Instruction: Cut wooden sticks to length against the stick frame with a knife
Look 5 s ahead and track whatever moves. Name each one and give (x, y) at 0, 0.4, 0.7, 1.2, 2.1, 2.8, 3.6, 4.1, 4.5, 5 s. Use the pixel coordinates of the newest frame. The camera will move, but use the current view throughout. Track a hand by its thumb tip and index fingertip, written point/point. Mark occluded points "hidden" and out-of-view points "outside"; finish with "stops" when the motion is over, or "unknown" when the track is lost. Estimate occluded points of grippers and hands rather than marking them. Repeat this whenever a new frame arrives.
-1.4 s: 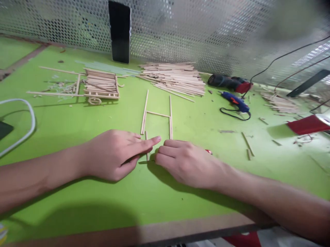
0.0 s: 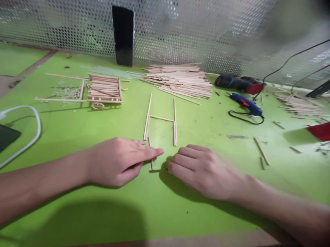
red utility knife: (163, 169) (163, 174) (164, 171) (164, 170) (162, 169) (159, 170) (174, 159) (178, 150) (177, 144) (173, 149)
left hand: (144, 161)/(162, 155) (145, 161)/(162, 156) (144, 162)/(162, 157) (145, 162)/(162, 157) (141, 169)/(157, 167) (137, 169)/(152, 168) (172, 171)/(167, 159) (145, 127)/(137, 133) (121, 115)/(121, 112) (153, 164)/(159, 140)
right hand: (172, 168)/(172, 171) (171, 172)/(173, 175) (172, 169)/(172, 172) (171, 168)/(172, 171) (169, 171)/(171, 176) (165, 169)/(169, 176) (188, 156)/(186, 166) (195, 150)/(190, 160) (186, 145)/(189, 153) (178, 148)/(181, 153)

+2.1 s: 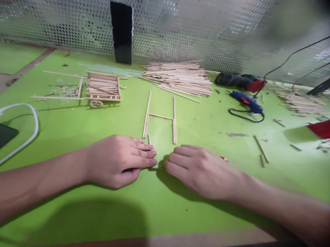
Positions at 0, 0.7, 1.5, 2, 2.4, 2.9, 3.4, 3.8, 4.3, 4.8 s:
red utility knife: (161, 167) (158, 168) (173, 156) (177, 148) (176, 142) (172, 147) (173, 148) (179, 162) (177, 170) (174, 169)
short wooden stick: (150, 144) (148, 148) (150, 150) (150, 150) (150, 150) (150, 149) (150, 133) (159, 144) stops
H-shaped wooden stick frame: (161, 117) (161, 117) (161, 117) (161, 117) (161, 117) (161, 117) (161, 117) (170, 128) (170, 129) (171, 131)
left hand: (141, 167)/(157, 165) (136, 167)/(151, 166) (171, 169)/(166, 157) (144, 124)/(136, 131) (120, 113)/(120, 109) (152, 162)/(158, 138) (155, 152)/(155, 119) (156, 161)/(162, 133) (151, 153)/(158, 143) (152, 149)/(159, 145)
right hand: (168, 168)/(170, 174) (164, 167)/(168, 174) (188, 154)/(186, 164) (195, 148)/(190, 158) (185, 143)/(188, 151) (178, 146)/(181, 151) (176, 148)/(178, 149) (177, 161)/(178, 158) (174, 169)/(163, 151) (172, 167)/(160, 149)

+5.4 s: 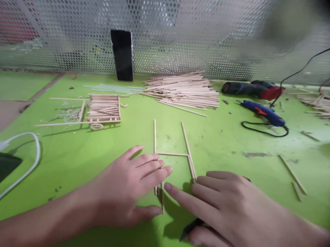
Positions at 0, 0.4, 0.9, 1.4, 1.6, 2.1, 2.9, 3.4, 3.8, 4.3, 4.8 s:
red utility knife: (194, 226) (207, 230) (196, 206) (188, 197) (187, 193) (184, 186) (181, 192) (183, 195) (221, 203) (198, 179) (197, 180)
short wooden stick: (163, 192) (164, 195) (86, 90) hidden hidden hidden hidden hidden hidden hidden hidden
long wooden stick: hidden hidden hidden hidden hidden hidden hidden (148, 80) (173, 154) (180, 159) (181, 162)
left hand: (163, 210)/(170, 170) (171, 210)/(175, 171) (98, 101)/(80, 61) (118, 98)/(94, 92) (114, 96)/(96, 92) (113, 87)/(100, 83) (159, 105)/(153, 100) (135, 75)/(140, 81) (143, 153)/(151, 160) (162, 154)/(169, 158) (161, 153)/(153, 161)
right hand: (188, 240)/(165, 192) (203, 244)/(177, 192) (192, 211)/(177, 183) (188, 201)/(181, 186) (186, 194)/(179, 183) (183, 188)/(180, 180) (177, 202)/(178, 183) (180, 206)/(177, 184) (203, 224)/(187, 161) (197, 163)/(195, 169) (202, 167)/(194, 173)

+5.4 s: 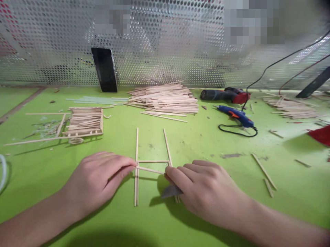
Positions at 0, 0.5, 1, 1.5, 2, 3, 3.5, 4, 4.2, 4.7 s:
red utility knife: (173, 191) (173, 189) (173, 191) (201, 222) (180, 207) (179, 202) (180, 204) (184, 212) (184, 213) (187, 184)
long wooden stick: (160, 172) (159, 173) (159, 173) (150, 163) (77, 137) (86, 147) (90, 150) (85, 133) (74, 145) (136, 234)
left hand: (132, 169)/(136, 168) (131, 170)/(136, 171) (130, 166)/(135, 168) (133, 169)/(138, 169) (92, 117)/(91, 122) (119, 135)/(100, 170) (121, 135)/(99, 167) (117, 130)/(97, 159) (107, 128)/(90, 159) (156, 214)/(162, 211)
right hand: (176, 174)/(173, 183) (177, 175)/(172, 182) (177, 176)/(174, 184) (175, 211)/(169, 184) (170, 201)/(164, 185) (170, 194)/(166, 182) (170, 195)/(166, 184) (171, 193)/(167, 188) (170, 195)/(167, 189) (180, 173)/(175, 169)

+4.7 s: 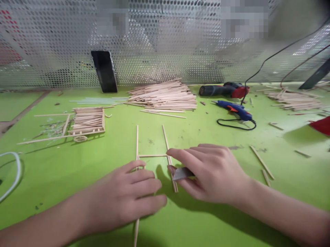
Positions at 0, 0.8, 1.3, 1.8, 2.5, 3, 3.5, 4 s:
red utility knife: (184, 174) (174, 208) (173, 209) (174, 217) (171, 201) (177, 177) (169, 161) (158, 169)
H-shaped wooden stick frame: (153, 156) (156, 153) (159, 159) (159, 158) (158, 153) (155, 148) (154, 148) (158, 152)
long wooden stick: (138, 218) (151, 196) (148, 200) (151, 203) (150, 198) stops
left hand: (156, 201)/(162, 199) (134, 165)/(143, 150) (141, 177)/(148, 164) (140, 174)/(148, 172) (144, 179)/(149, 170) (144, 182)/(148, 159) (143, 183)/(147, 157) (142, 174)/(146, 159)
right hand: (177, 164)/(173, 161) (167, 196)/(161, 187) (162, 205)/(153, 183) (161, 211)/(151, 189) (160, 201)/(150, 176) (167, 170)/(163, 160) (165, 168)/(167, 162) (168, 166)/(166, 171)

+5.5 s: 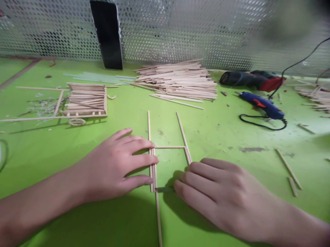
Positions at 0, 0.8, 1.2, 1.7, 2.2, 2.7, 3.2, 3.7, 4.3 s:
H-shaped wooden stick frame: (170, 147) (170, 147) (170, 147) (170, 147) (170, 147) (170, 147) (170, 147) (169, 145) (166, 140)
long wooden stick: (157, 199) (157, 199) (157, 199) (157, 199) (157, 199) (157, 199) (157, 199) (157, 204) (157, 208)
left hand: (153, 177)/(157, 161) (155, 181)/(157, 163) (150, 178)/(157, 163) (152, 178)/(156, 164) (153, 179)/(157, 164) (153, 177)/(158, 164) (157, 182)/(156, 164) (153, 173)/(157, 151) (157, 188)/(152, 175)
right hand: (184, 191)/(178, 191) (186, 196)/(181, 198) (181, 195)/(177, 198) (186, 194)/(180, 201) (185, 192)/(180, 198) (184, 195)/(178, 202) (178, 196)/(174, 199) (179, 194)/(176, 196) (178, 193)/(175, 194)

